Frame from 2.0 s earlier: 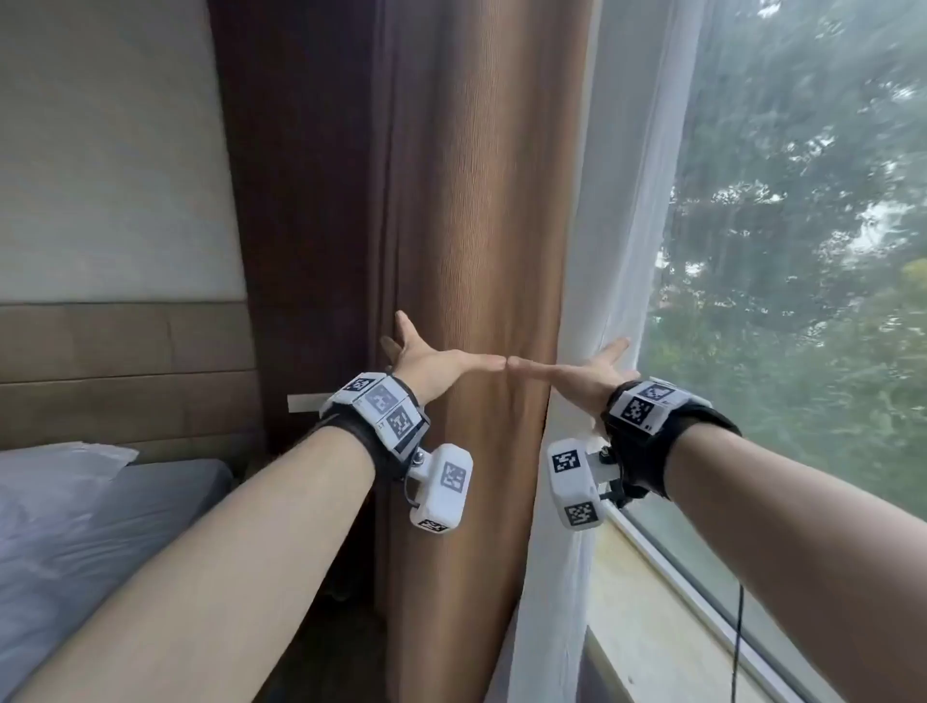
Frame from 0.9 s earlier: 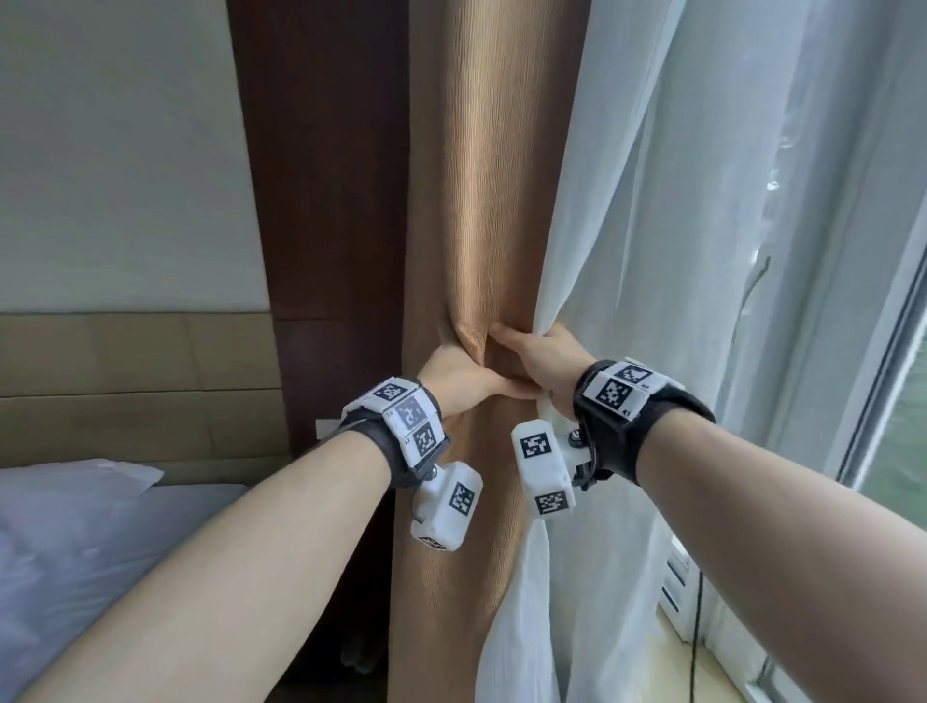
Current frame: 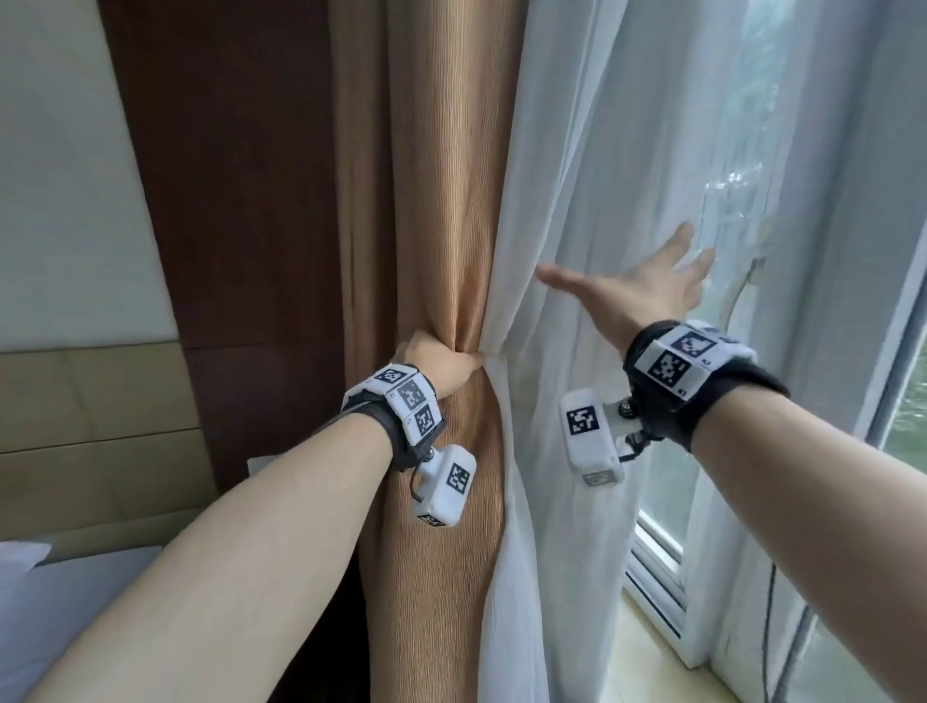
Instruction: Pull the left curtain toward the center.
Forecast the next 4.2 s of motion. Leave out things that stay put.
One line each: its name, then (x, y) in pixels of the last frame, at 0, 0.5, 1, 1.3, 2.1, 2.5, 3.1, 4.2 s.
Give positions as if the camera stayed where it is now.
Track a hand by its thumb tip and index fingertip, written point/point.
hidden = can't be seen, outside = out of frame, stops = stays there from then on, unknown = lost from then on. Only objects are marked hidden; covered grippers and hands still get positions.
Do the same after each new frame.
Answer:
brown curtain with gray lining: (432, 333) (401, 327) (396, 314) (401, 298) (366, 288) (346, 275) (350, 272) (349, 285)
white sheer curtain: (579, 341) (499, 324) (489, 307) (494, 293) (433, 276) (410, 265) (411, 262) (415, 282)
left hand: (490, 349)/(435, 348) (461, 356)/(440, 355) (455, 337)/(364, 298) (447, 319)/(375, 285) (401, 291)/(364, 277) (379, 280)/(352, 267) (381, 272)/(357, 260) (386, 296)/(364, 285)
right hand: (539, 266)/(684, 229) (404, 325)/(524, 287) (423, 279)/(557, 279) (433, 284)/(511, 278) (387, 270)/(409, 271) (361, 257)/(389, 262) (374, 254)/(392, 260) (378, 272)/(404, 282)

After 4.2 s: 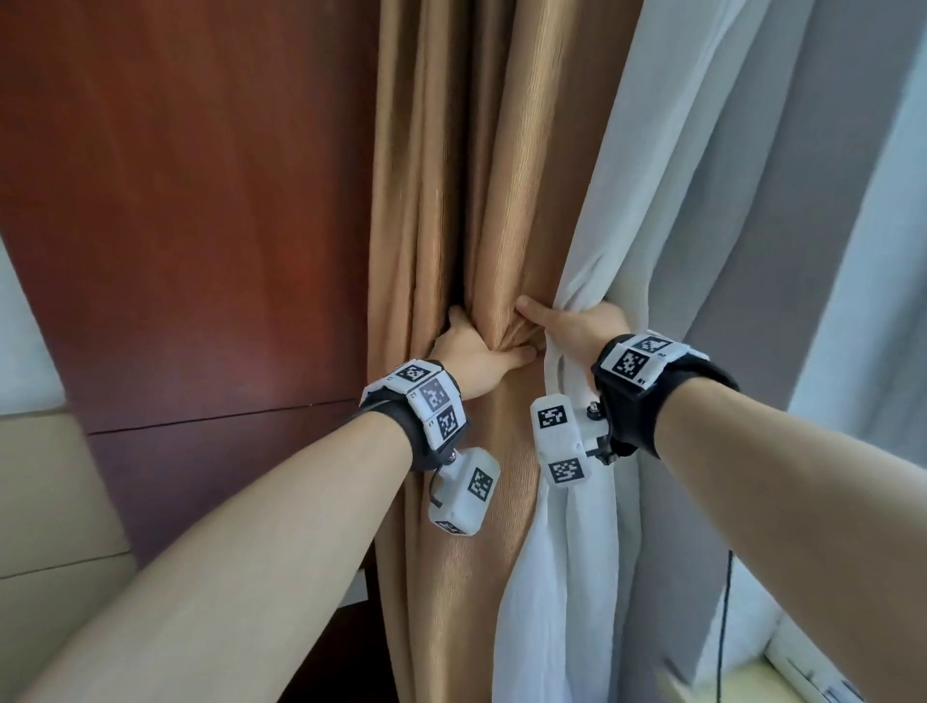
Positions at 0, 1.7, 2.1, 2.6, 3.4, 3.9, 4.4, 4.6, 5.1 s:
brown curtain with gray lining: (463, 333) (610, 512) (712, 583) (566, 455) (762, 521) stops
white sheer curtain: (601, 319) outside outside (884, 524) outside outside outside outside hidden
left hand: (532, 348)/(465, 316) outside/(771, 571) outside/(912, 513) outside/(724, 456) outside outside outside outside unknown
right hand: (518, 295)/(559, 311) outside outside outside/(842, 513) outside outside outside unknown

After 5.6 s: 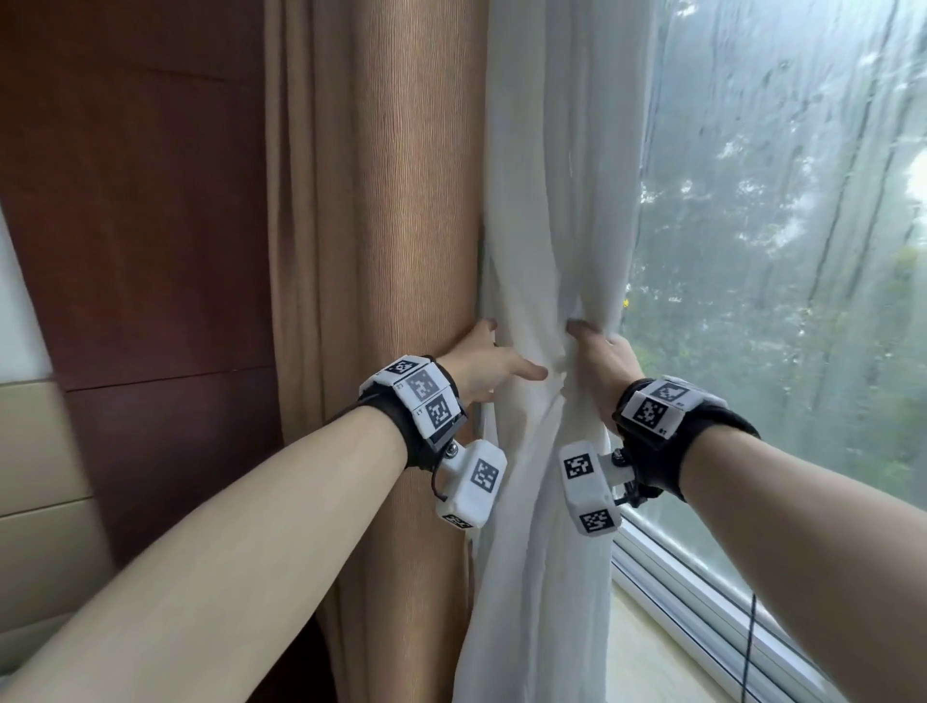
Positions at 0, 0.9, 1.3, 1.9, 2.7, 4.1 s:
white sheer curtain: (555, 341) (568, 332) (598, 336) (592, 335) (594, 346) (581, 369)
left hand: (546, 374)/(494, 326) (555, 382)/(500, 334) (578, 398)/(571, 344) (579, 389)/(566, 349) (569, 375)/(533, 330) (522, 385)/(540, 371)
right hand: (561, 319)/(556, 339) (558, 323)/(554, 332) (553, 349)/(557, 351) (543, 336)/(556, 340) (563, 336)/(559, 350) (538, 378)/(552, 369)

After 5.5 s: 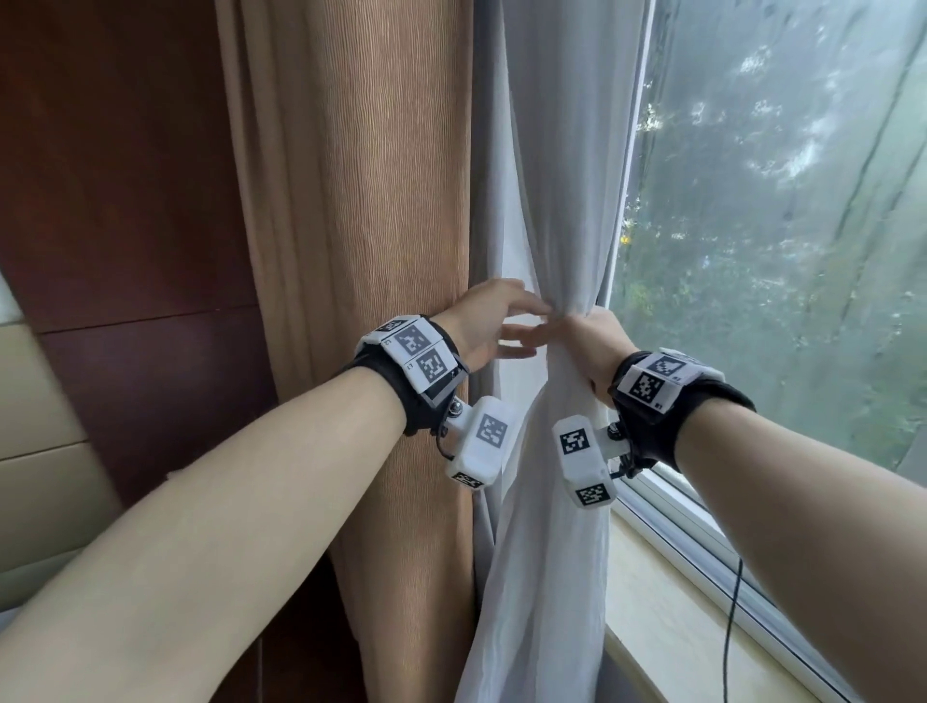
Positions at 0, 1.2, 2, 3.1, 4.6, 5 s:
white sheer curtain: (569, 312) (560, 343) (556, 345) (567, 346) (576, 354) (575, 354)
left hand: (541, 317)/(535, 292) (554, 341)/(520, 323) (543, 357)/(537, 328) (558, 344)/(536, 338) (562, 345)/(556, 349) (556, 346)/(545, 348)
right hand: (521, 343)/(524, 331) (512, 363)/(526, 347) (504, 374)/(512, 360) (523, 372)/(531, 362) (538, 377)/(541, 377) (528, 379)/(535, 367)

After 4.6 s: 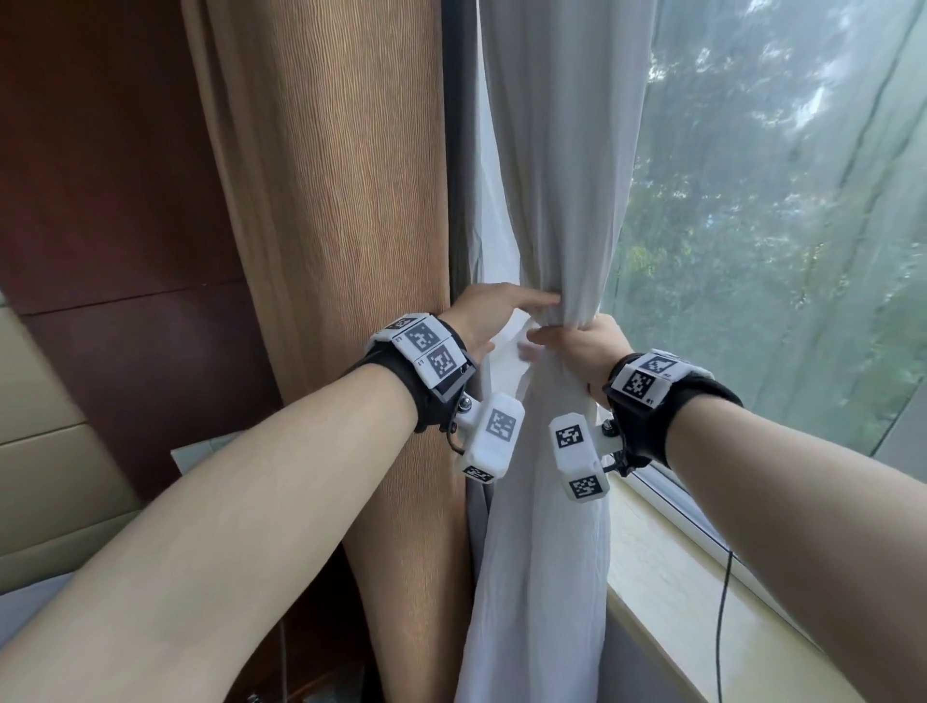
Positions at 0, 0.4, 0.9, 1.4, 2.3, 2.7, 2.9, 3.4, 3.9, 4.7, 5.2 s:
brown curtain with gray lining: (362, 297) (362, 297) (362, 297) (362, 297) (362, 297) (362, 297) (362, 297) (362, 297) (341, 294) (349, 281) (331, 292)
white sheer curtain: (568, 312) (567, 312) (571, 312) (569, 313) (565, 312) (574, 312) (574, 312) (572, 312) (560, 305) (549, 296) (546, 283)
left hand: (553, 303)/(547, 307) (547, 304)/(535, 307) (560, 304)/(549, 311) (560, 305)/(553, 314) (557, 320)/(546, 308) (564, 306)/(524, 298) (580, 318)/(525, 299) (557, 325)/(547, 311) (493, 311)/(472, 312) (503, 321)/(482, 316) (499, 339)/(494, 318)
right hand: (530, 338)/(533, 338) (519, 340)/(526, 328) (536, 346)/(541, 341) (520, 354)/(520, 337) (512, 351)/(516, 336) (524, 345)/(533, 331) (516, 345)/(519, 337) (520, 343)/(523, 329) (518, 313)/(531, 320) (515, 298)/(529, 310) (502, 259)/(496, 307)

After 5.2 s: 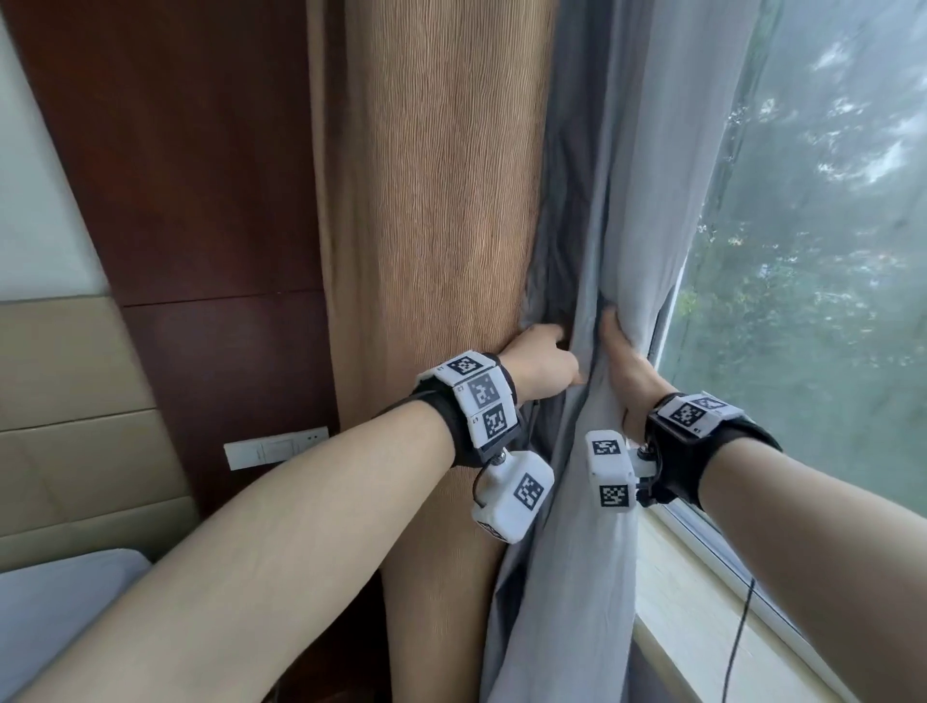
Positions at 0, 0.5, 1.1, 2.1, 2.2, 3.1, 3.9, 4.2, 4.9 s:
brown curtain with gray lining: (435, 319) (427, 322) (430, 317) (444, 318) (436, 317) (451, 313) (453, 306) (441, 307) (442, 305)
white sheer curtain: (627, 326) (639, 342) (647, 345) (647, 344) (653, 345) (658, 329) (635, 335) stops
left hand: (575, 377)/(568, 355) (547, 379)/(550, 370) (575, 361)/(552, 347) (582, 367)/(555, 350) (583, 364)/(531, 322) (566, 377)/(549, 314) (572, 373)/(598, 324) (560, 365)/(557, 305) (559, 363)/(579, 312)
right hand: (590, 300)/(568, 344) (589, 355)/(602, 357) (579, 346)/(610, 357) (578, 360)/(588, 351) (579, 359)/(589, 348) (596, 342)/(588, 335) (571, 346)/(582, 339) (573, 355)/(585, 346) (564, 347)/(577, 339)

